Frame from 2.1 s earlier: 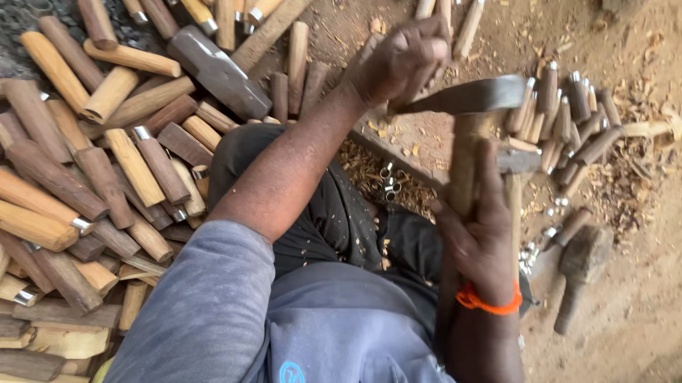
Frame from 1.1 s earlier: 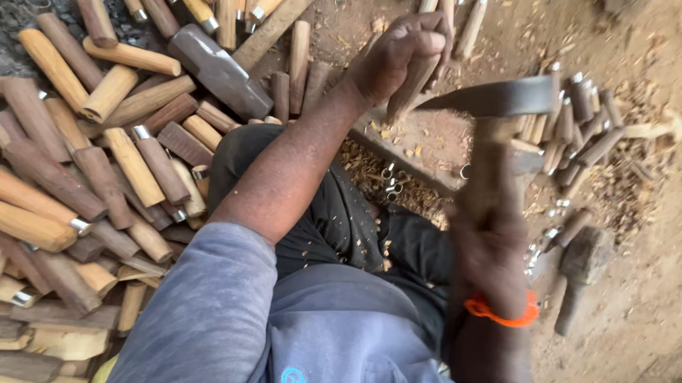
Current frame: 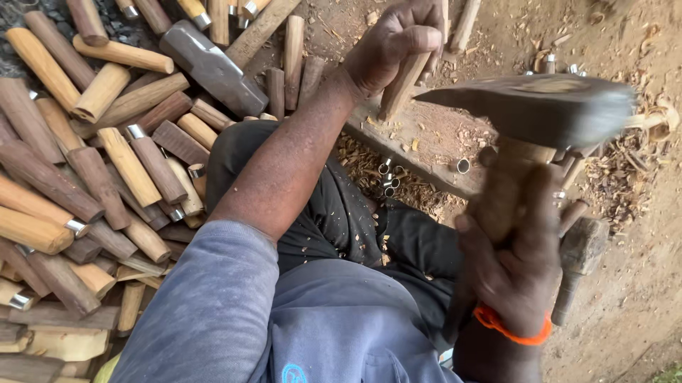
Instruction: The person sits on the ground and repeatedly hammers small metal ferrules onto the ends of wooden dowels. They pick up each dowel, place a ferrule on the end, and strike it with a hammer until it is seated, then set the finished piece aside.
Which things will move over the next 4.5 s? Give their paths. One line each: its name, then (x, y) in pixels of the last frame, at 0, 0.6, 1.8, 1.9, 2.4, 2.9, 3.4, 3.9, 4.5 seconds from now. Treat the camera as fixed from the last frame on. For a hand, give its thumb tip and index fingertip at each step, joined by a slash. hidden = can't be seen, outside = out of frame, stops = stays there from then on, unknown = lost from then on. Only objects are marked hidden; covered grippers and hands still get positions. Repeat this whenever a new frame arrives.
adze with curved blade and long wooden handle: (503, 202) (448, 181) (515, 200) (471, 181) (445, 182) (536, 207) (496, 185) (454, 179) (493, 179)
left hand: (436, 36)/(435, 41) (448, 47)/(442, 54) (446, 43)/(438, 46) (445, 49)/(436, 53) (445, 44)/(439, 56) (438, 39)/(436, 48) (438, 45)/(437, 49) (448, 44)/(437, 45) (446, 32)/(445, 56)
right hand: (459, 217)/(538, 160) (438, 209)/(468, 146) (474, 217)/(545, 158) (454, 216)/(497, 149) (440, 208)/(467, 147) (481, 216)/(562, 170) (456, 198)/(499, 141) (443, 205)/(478, 133) (462, 208)/(507, 143)

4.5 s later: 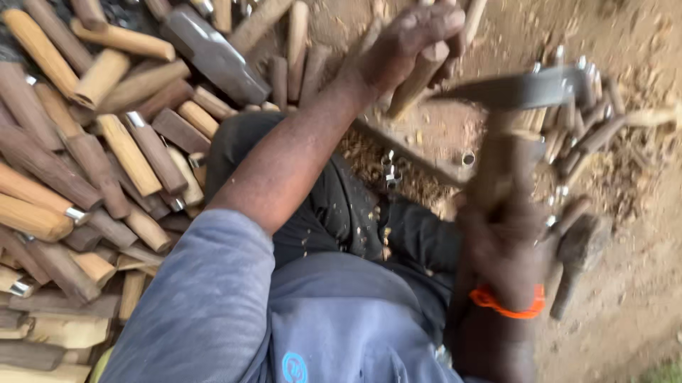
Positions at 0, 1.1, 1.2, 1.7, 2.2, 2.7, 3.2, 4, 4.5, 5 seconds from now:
adze with curved blade and long wooden handle: (492, 179) (516, 201) (454, 182) (449, 182) (474, 184) (477, 185) (465, 185) (441, 184) (461, 188) (479, 187)
light wooden dowel: (417, 81) (412, 92) (414, 91) (412, 91) (414, 94) (415, 87) (413, 91) stops
left hand: (447, 30)/(445, 55) (447, 57)/(438, 59) (448, 57)/(440, 58) (448, 54)/(442, 56) (452, 52)/(446, 50) (440, 48)/(441, 53) (440, 52)/(439, 59) (443, 51)/(444, 63) (443, 55)/(442, 58) (436, 53)/(436, 58)
right hand: (462, 208)/(507, 142) (472, 211)/(546, 156) (445, 211)/(485, 148) (441, 207)/(470, 142) (453, 205)/(503, 144) (451, 207)/(500, 143) (445, 210)/(482, 151) (438, 214)/(464, 150) (450, 219)/(467, 152) (448, 208)/(495, 153)

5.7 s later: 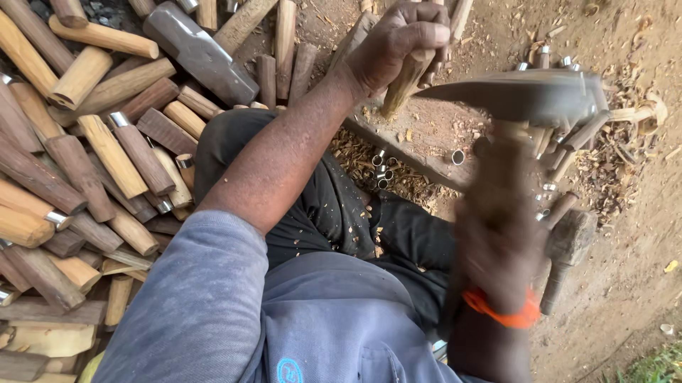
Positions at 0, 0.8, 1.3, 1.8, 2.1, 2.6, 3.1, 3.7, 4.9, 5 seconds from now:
adze with curved blade and long wooden handle: (499, 186) (508, 197) (509, 190) (473, 178) (539, 204) (540, 208) (501, 193) (461, 181) (449, 182) (441, 187)
left hand: (438, 41)/(433, 51) (440, 45)/(427, 48) (443, 42)/(430, 46) (445, 43)/(437, 52) (441, 38)/(436, 47) (441, 42)/(433, 46) (442, 43)/(430, 49) (445, 34)/(442, 52) (440, 42)/(432, 42) (444, 42)/(437, 35)
right hand: (459, 202)/(520, 142) (461, 210)/(544, 159) (458, 201)/(521, 142) (456, 208)/(522, 144) (490, 207)/(587, 167) (483, 214)/(582, 166) (454, 202)/(520, 140) (444, 196)/(496, 139) (443, 208)/(474, 150) (433, 210)/(464, 150)

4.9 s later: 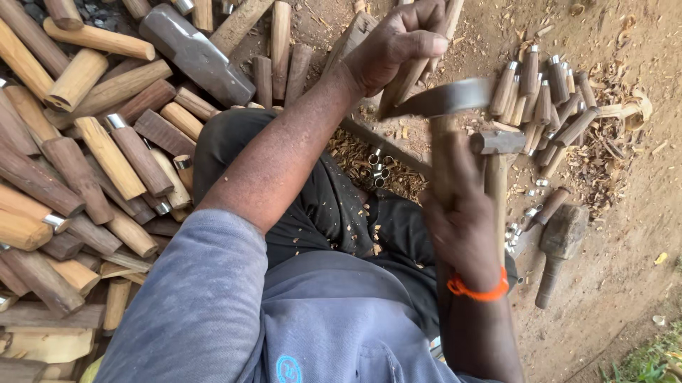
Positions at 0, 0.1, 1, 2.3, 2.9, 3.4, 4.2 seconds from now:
adze with curved blade and long wooden handle: (448, 179) (440, 186) (440, 153) (407, 210) (407, 210) (407, 210) (406, 152)
light wooden dowel: (402, 83) (400, 87) outside (459, 109) (460, 111) (446, 99) outside
small hammer with wooden handle: (497, 189) (497, 189) (497, 189) (574, 217) outside (513, 191) (492, 210)
small metal ferrule: (455, 156) (455, 156) (455, 156) hidden hidden hidden outside
left hand: (438, 48)/(430, 48) (441, 48)/(434, 42) outside (456, 136)/(469, 100) (451, 136)/(466, 102) (440, 125)/(448, 94) outside
right hand: (442, 208)/(471, 150) (432, 210)/(462, 152) (386, 186)/(403, 133) (524, 242)/(547, 243) (574, 317)/(660, 259) (479, 230)/(535, 181) (382, 195)/(402, 131)

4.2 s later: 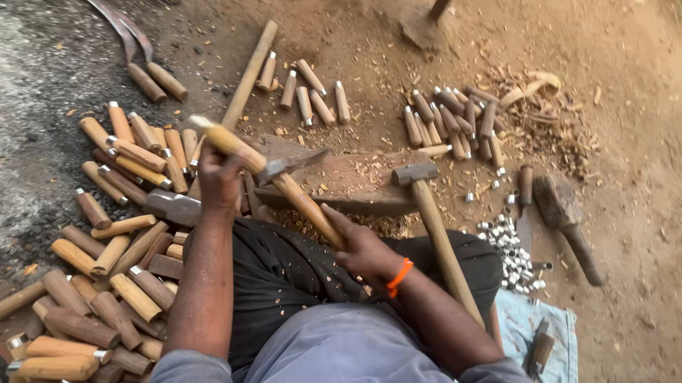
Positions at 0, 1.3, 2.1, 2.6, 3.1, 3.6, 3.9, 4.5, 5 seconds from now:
adze with curved blade and long wooden handle: (315, 215) (337, 245) (337, 245) (337, 245) (350, 233) (387, 232) (332, 233) stops
light wooden dowel: (230, 145) (296, 161) (315, 163) (267, 162) (277, 165) (288, 168) (310, 175) (319, 155) (339, 159)
small hammer with wooden handle: (433, 221) (436, 223) (379, 156) (341, 203) (324, 217) (333, 217) (344, 227) (400, 201) (458, 208)
small metal ferrule: (199, 123) (293, 156) (316, 157) (261, 156) (272, 158) (287, 164) (312, 171) (318, 150) (342, 154)
left hand: (247, 150)/(236, 135) (311, 166)/(307, 158) (327, 169)/(314, 160) (293, 169)/(289, 151) (305, 176)/(302, 160) (319, 178)/(313, 154) (336, 190)/(327, 158) (341, 152)/(339, 141) (355, 164)/(344, 152)
right hand: (340, 254)/(327, 204) (432, 232)/(443, 183) (369, 192)/(387, 127) (343, 222)/(346, 170) (355, 233)/(360, 199) (397, 238)/(398, 203) (348, 242)/(357, 194) (393, 221)/(415, 172) (392, 218)/(416, 159)

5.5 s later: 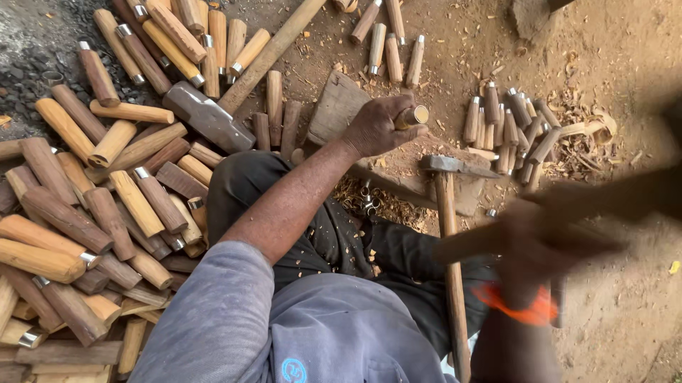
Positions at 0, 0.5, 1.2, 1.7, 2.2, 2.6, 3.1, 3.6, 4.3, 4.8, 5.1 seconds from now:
light wooden dowel: (410, 118) (413, 120) (411, 120) (411, 119) (412, 123) (413, 126) (415, 130) (416, 131) (414, 126) stops
small hammer with wooden handle: (586, 207) (585, 219) (477, 201) (469, 195) (481, 196) (450, 193) (450, 194) (450, 194) (569, 222) (561, 216) (447, 195)
left hand: (424, 130)/(406, 120) (425, 131)/(411, 113) (422, 128)/(410, 109) (421, 125)/(413, 107) (425, 133)/(410, 118) (426, 137)/(410, 124) (427, 138)/(412, 124) (427, 137)/(412, 124) (426, 135)/(409, 128) (423, 133)/(406, 125) (427, 135)/(412, 119)
right hand: (461, 204)/(511, 151) (493, 215)/(536, 183) (451, 220)/(480, 173) (458, 219)/(505, 166) (458, 225)/(513, 168) (453, 219)/(502, 163) (456, 220)/(498, 174) (498, 224)/(543, 185) (497, 239)/(585, 190) (506, 243)/(551, 209) (445, 229)/(496, 183)

